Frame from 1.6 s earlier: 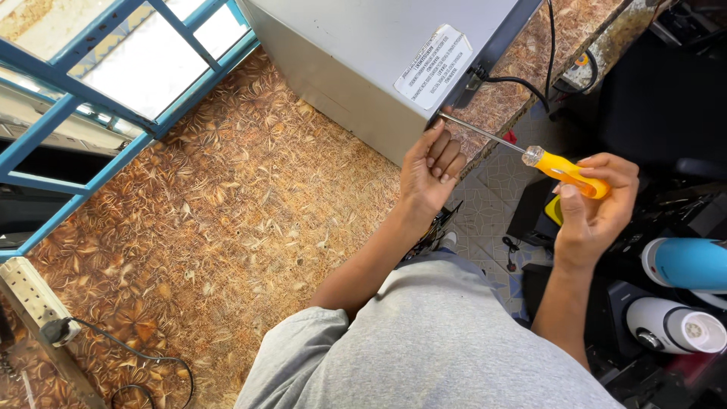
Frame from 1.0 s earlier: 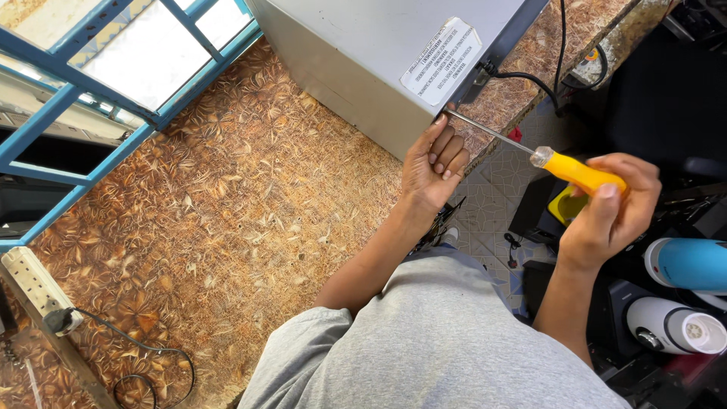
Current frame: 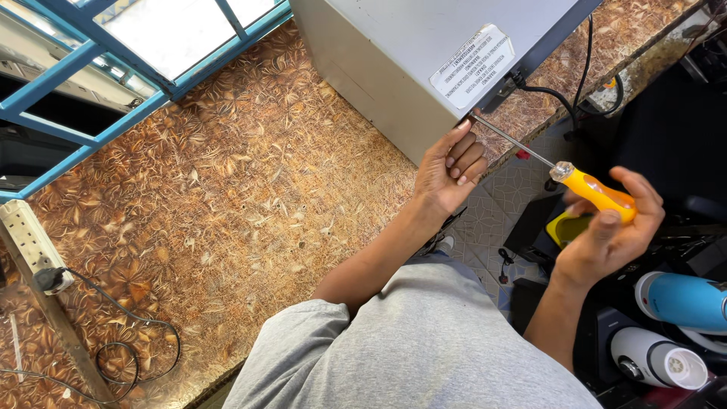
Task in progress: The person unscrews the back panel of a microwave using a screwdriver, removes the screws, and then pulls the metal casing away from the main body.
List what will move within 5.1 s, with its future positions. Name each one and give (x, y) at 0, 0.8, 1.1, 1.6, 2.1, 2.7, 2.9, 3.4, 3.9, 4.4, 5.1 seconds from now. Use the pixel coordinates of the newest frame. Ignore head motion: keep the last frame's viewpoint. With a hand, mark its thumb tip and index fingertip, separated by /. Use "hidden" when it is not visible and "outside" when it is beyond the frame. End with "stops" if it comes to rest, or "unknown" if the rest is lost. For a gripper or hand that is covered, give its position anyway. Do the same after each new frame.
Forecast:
yellow-handled screwdriver: (573, 178) (566, 183) (578, 182) (569, 184) (573, 182) (567, 187) (568, 191) (573, 203) (556, 225) (475, 204) (387, 202)
left hand: (468, 128)/(463, 130) (469, 126)/(477, 113) (469, 125)/(478, 114) (468, 124)/(477, 113) (467, 123)/(475, 116) (468, 121)/(476, 114) (470, 121)/(477, 114) (477, 131)/(487, 122) (451, 199)/(455, 194) (404, 218)/(414, 219) (390, 205)/(398, 213)
right hand: (613, 217)/(623, 183) (624, 204)/(601, 190) (600, 207)/(625, 192) (632, 204)/(613, 190) (599, 211)/(608, 207) (611, 212)/(611, 200) (594, 227)/(615, 209) (605, 239)/(615, 228) (604, 237)/(608, 234) (507, 202)/(508, 201) (397, 235)/(394, 219)

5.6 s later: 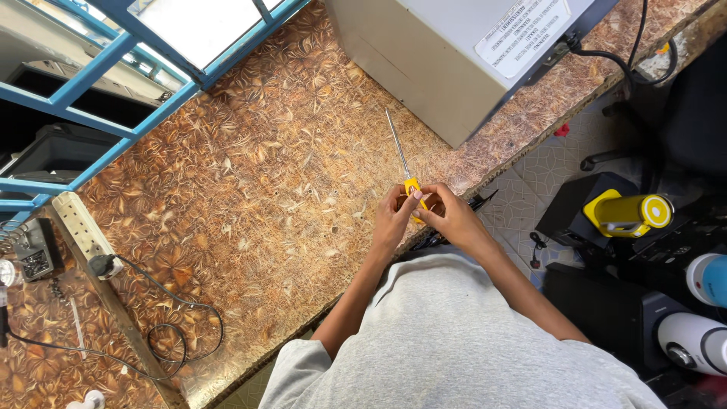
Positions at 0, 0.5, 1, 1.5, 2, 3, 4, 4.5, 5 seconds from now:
yellow-handled screwdriver: (410, 184) (393, 189) (371, 172) (357, 153) (357, 149) (351, 144) (347, 141) (346, 141) (350, 146)
left hand: (421, 189)/(419, 196) (398, 205)/(385, 209) (365, 190)/(355, 189) (349, 173)/(343, 169) (348, 170)/(341, 162) (339, 163)/(332, 149) (320, 140)/(338, 155) (334, 147)/(333, 153) (331, 140)/(344, 174)
right hand: (416, 211)/(422, 193) (406, 194)/(404, 185) (382, 154)/(379, 159) (366, 134)/(363, 138) (367, 131)/(363, 136) (524, 115)/(521, 104) (470, 76)/(491, 50) (472, 75)/(493, 50) (356, 160)/(345, 149)

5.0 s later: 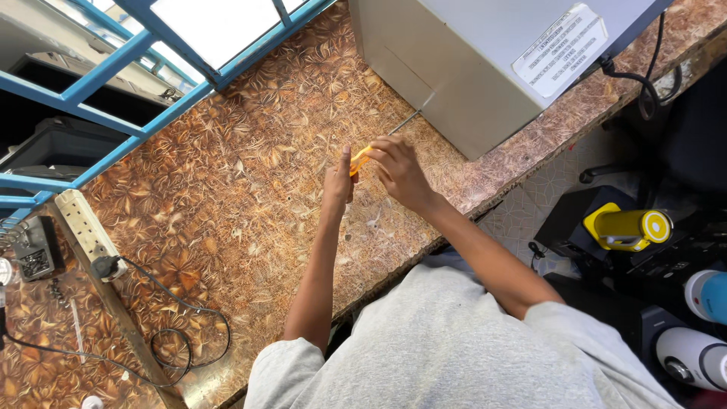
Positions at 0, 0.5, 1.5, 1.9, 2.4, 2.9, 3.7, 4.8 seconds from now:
left hand: (348, 146)/(359, 180) (361, 160)/(351, 164) (354, 159)/(356, 181) (360, 162)/(349, 158) (361, 161)/(345, 159) (358, 159)/(348, 163) (350, 154)/(347, 173) (350, 155)/(345, 167)
right hand: (374, 167)/(364, 155) (357, 166)/(358, 152) (358, 168)/(356, 152) (360, 163)/(360, 150) (354, 165)/(358, 151) (354, 164)/(360, 150) (353, 165)/(356, 145) (352, 159)/(357, 144)

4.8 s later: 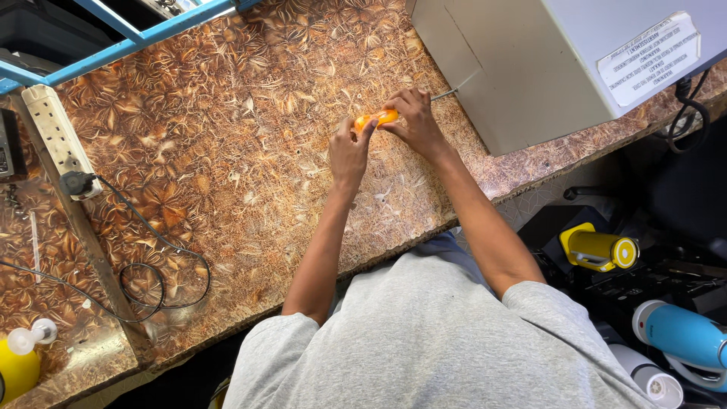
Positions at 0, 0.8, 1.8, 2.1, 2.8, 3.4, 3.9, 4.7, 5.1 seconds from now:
yellow-handled screwdriver: (390, 116) (388, 118) (388, 120) (389, 122) (389, 121) (391, 119) (391, 119) (389, 148) (491, 224)
left hand: (379, 122)/(367, 133) (372, 122)/(366, 141) (379, 124)/(366, 130) (378, 124)/(368, 142) (383, 132)/(372, 137) (374, 119)/(371, 140) (370, 117)/(371, 138) (358, 118)/(371, 141) (443, 108)/(436, 104)
right hand: (377, 126)/(383, 111) (373, 129)/(382, 110) (375, 132)/(383, 116) (378, 132)/(385, 115) (378, 126)/(383, 117) (381, 129)/(389, 111) (381, 129)/(390, 111) (390, 150)/(386, 140) (471, 221)/(481, 197)

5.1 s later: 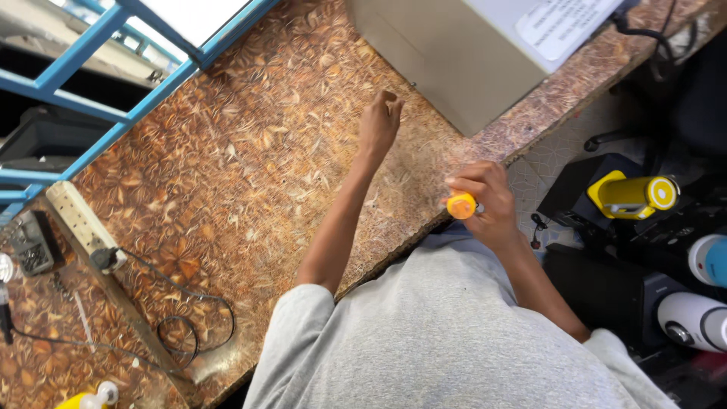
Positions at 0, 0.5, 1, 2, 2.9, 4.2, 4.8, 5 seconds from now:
yellow-handled screwdriver: (461, 204) (551, 210) (601, 220) outside outside outside outside outside
left hand: (405, 102)/(399, 99) (417, 93)/(416, 88) (411, 84)/(408, 85) (562, 166)/(567, 171) outside outside outside outside
right hand: (442, 207)/(445, 181) (526, 209)/(540, 197) (576, 219)/(592, 208) outside outside outside outside outside

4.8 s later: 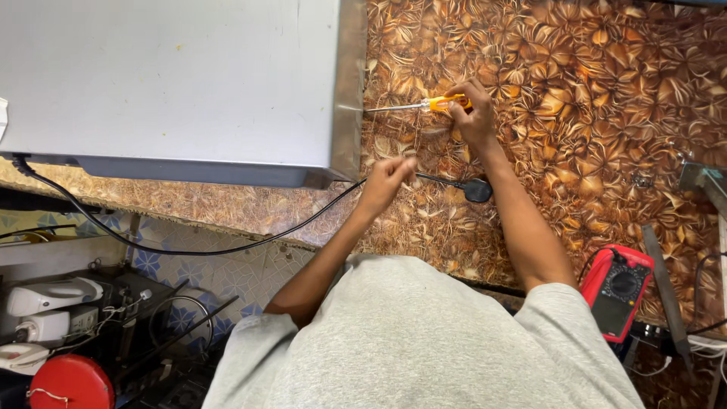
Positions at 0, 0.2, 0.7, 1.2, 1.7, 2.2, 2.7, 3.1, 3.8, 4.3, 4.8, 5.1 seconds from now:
yellow-handled screwdriver: (432, 105) (437, 100) (434, 95) (436, 94) (437, 90) (437, 92) (435, 90) (435, 91) (434, 94) (434, 94) (431, 92) (438, 93)
left hand: (415, 164)/(414, 182) (406, 115)/(416, 131) (381, 89)/(390, 84) (384, 88)/(390, 89) (386, 88)/(389, 91) (385, 89)/(390, 89) (384, 88)/(394, 85) (378, 90)/(384, 83) (374, 91)/(381, 83) (370, 92)/(381, 87) (434, 99)/(437, 110) (436, 84)/(433, 100)
right hand: (454, 104)/(450, 99) (458, 99)/(454, 95) (454, 93)/(452, 91) (457, 89)/(455, 87) (457, 86)/(457, 82) (458, 87)/(449, 84) (458, 86)/(461, 77) (459, 89)/(463, 76) (462, 84)/(459, 75) (459, 94)/(464, 77) (458, 92)/(459, 75) (458, 87)/(459, 73)

